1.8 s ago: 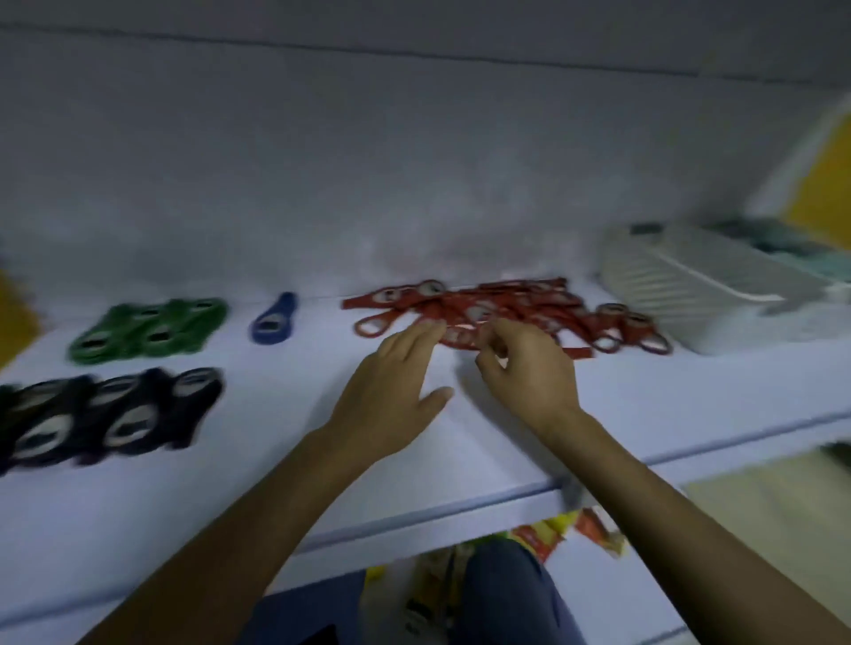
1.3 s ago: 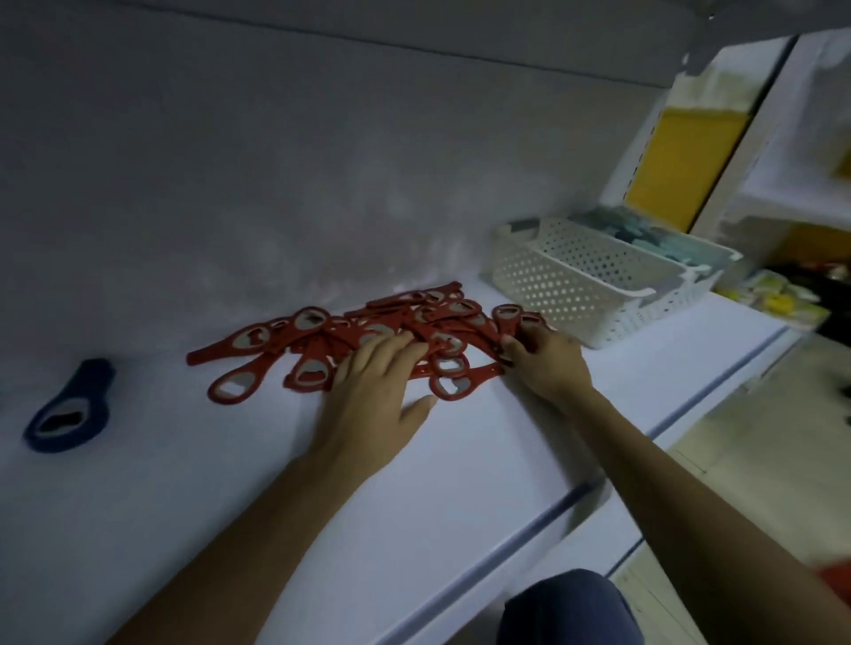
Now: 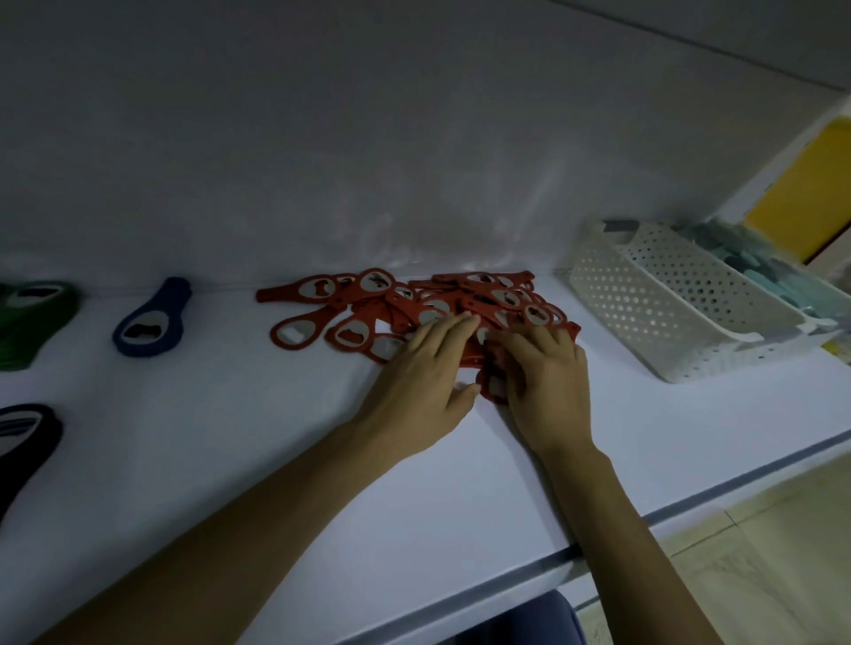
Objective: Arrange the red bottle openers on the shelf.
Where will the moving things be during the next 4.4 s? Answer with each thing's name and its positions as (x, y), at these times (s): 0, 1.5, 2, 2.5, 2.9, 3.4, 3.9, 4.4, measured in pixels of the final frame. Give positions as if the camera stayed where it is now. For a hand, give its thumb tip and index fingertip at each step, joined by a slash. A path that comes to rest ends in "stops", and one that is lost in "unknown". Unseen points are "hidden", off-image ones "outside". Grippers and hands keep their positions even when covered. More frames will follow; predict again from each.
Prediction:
stack of red bottle openers: hidden (427, 309) (383, 299) (417, 308) (376, 303) (392, 305) (406, 311) (399, 315)
left hand: (479, 379)/(472, 307) (426, 308)/(441, 327) (389, 296)/(410, 304) (412, 289)/(441, 317) (394, 303)/(394, 290) (417, 306)/(419, 306) (427, 324)/(424, 305) (436, 312)/(426, 308)
right hand: (500, 358)/(496, 334) (475, 340)/(472, 321) (455, 343)/(467, 350) (473, 336)/(468, 332) (425, 361)/(430, 322) (486, 322)/(470, 327) (490, 353)/(490, 343) (438, 349)/(416, 372)

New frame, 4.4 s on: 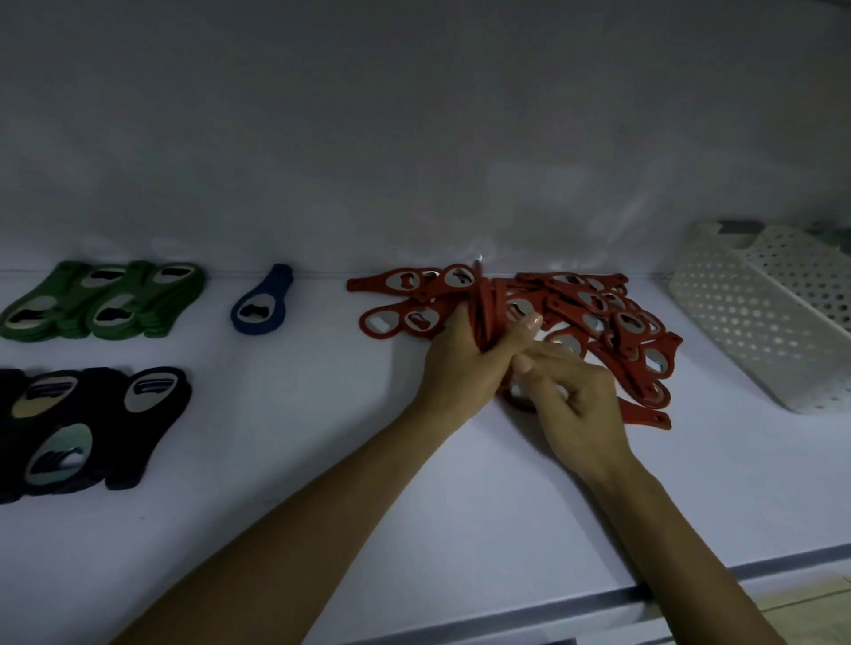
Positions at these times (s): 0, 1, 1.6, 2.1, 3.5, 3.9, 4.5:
stack of red bottle openers: (487, 314) (453, 381) (427, 401) (357, 414) outside outside outside
left hand: (527, 313)/(515, 308) (467, 423)/(455, 396) (443, 444)/(432, 396) (366, 462)/(351, 419) outside outside outside
right hand: (529, 351)/(502, 373) (410, 376)/(404, 354) (385, 383)/(372, 360) (311, 401)/(281, 378) outside outside outside

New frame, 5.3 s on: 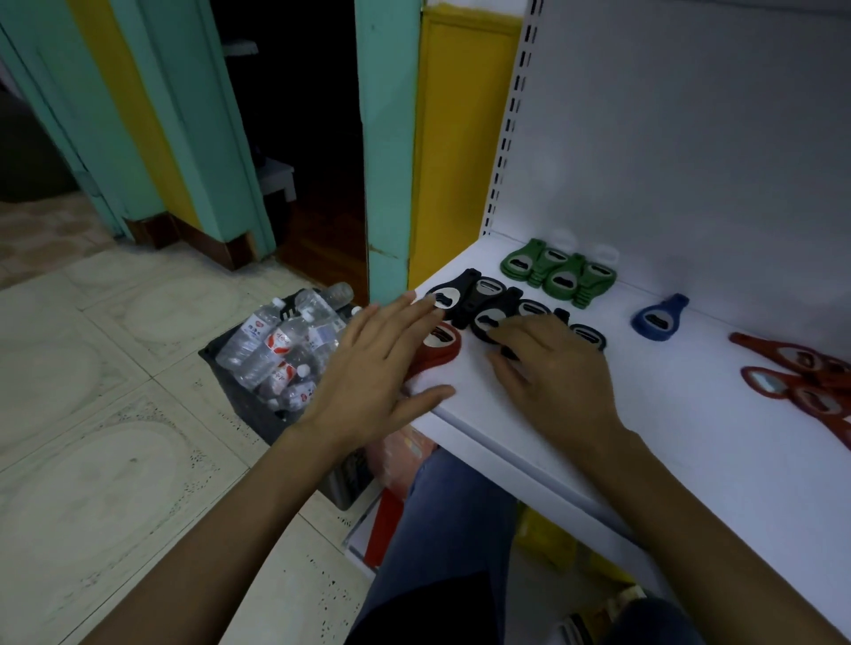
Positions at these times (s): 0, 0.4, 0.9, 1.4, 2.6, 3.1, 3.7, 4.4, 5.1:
stack of red bottle openers: hidden hidden hidden (766, 344) (747, 351) (780, 358) (758, 360) (779, 353) (749, 359)
left hand: (452, 382)/(438, 309) (755, 420)/(749, 331) (798, 413)/(777, 354) (769, 348)/(805, 361) (762, 354)/(776, 348) (805, 371)/(808, 372) (774, 359)/(788, 360) (813, 358)/(815, 360) (777, 365)/(784, 362)
right hand: (500, 352)/(498, 332) (729, 426)/(750, 383) (807, 401)/(802, 408) (824, 381)/(801, 379) (831, 399)/(819, 384) (820, 394)/(823, 410) (786, 395)/(804, 377) (823, 374)/(829, 366) outside

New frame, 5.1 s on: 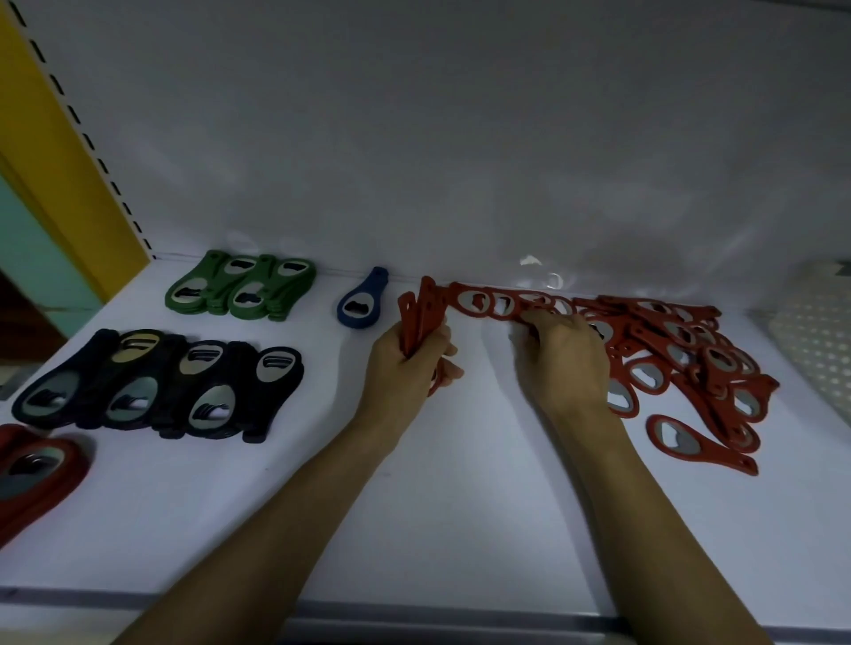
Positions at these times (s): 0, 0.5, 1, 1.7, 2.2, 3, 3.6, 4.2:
stack of red bottle openers: (424, 330) (450, 353) (465, 344) (479, 346) (443, 380) (77, 548) (46, 535) (43, 525)
left hand: (446, 326)/(450, 322) (481, 357)/(467, 329) (463, 364)/(458, 335) (462, 406)/(446, 367) (464, 391)/(431, 362) (33, 582)/(55, 513) (69, 562)/outside (60, 536)/outside
right hand: (524, 321)/(523, 320) (476, 312)/(479, 304) (437, 339)/(438, 314) (443, 330)/(433, 317) (434, 319)/(399, 326) (104, 499)/(95, 496) (49, 487)/(68, 493) (68, 472)/(77, 493)

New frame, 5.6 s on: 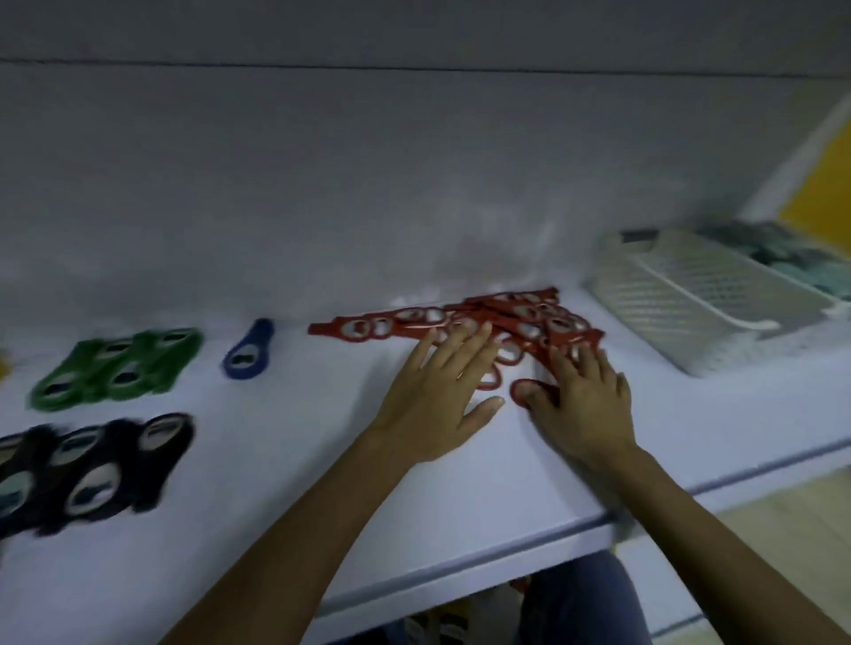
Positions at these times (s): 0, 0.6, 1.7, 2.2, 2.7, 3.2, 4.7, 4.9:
stack of red bottle openers: hidden hidden (443, 342) (423, 336) (434, 374) (410, 362) (358, 390) (362, 387)
left hand: (497, 394)/(491, 338) (525, 394)/(522, 356) (423, 316)/(433, 316) (431, 326)/(432, 325) (414, 376)/(414, 349) (400, 365)/(408, 352) (330, 347)/(369, 347) (361, 369)/(370, 354)
right hand: (527, 385)/(550, 349) (556, 389)/(553, 388) (481, 365)/(488, 356) (508, 342)/(502, 353) (451, 353)/(438, 353) (411, 338)/(403, 354) (383, 315)/(367, 322) (361, 320)/(346, 318)

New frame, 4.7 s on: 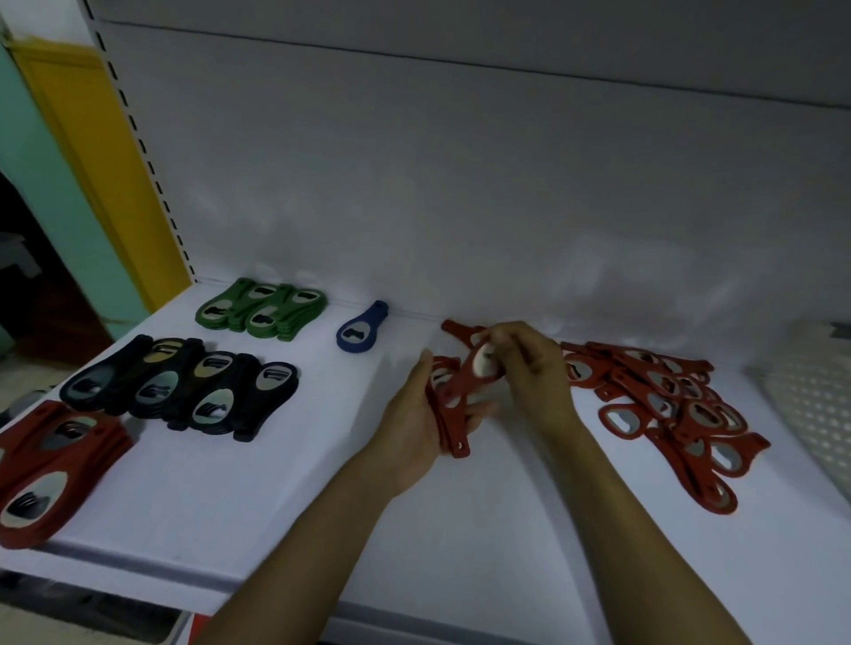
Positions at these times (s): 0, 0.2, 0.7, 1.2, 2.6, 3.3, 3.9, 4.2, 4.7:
stack of red bottle openers: (449, 404) (455, 404) (443, 401) (443, 400) (443, 395) (450, 387) (444, 382) (425, 385) (210, 470)
left hand: (437, 354)/(474, 365) (459, 385)/(473, 372) (445, 378)/(462, 369) (445, 377)/(459, 368) (452, 379)/(455, 360) (468, 412)/(431, 334) (465, 411)/(410, 332) (444, 418)/(393, 337) (210, 501)/(178, 430)
right hand: (499, 337)/(480, 339) (475, 336)/(461, 329) (487, 361)/(485, 365) (483, 348)/(486, 372) (548, 314)/(529, 312) (414, 383)/(417, 364) (412, 385)/(415, 374) (420, 381)/(418, 361) (200, 458)/(211, 454)

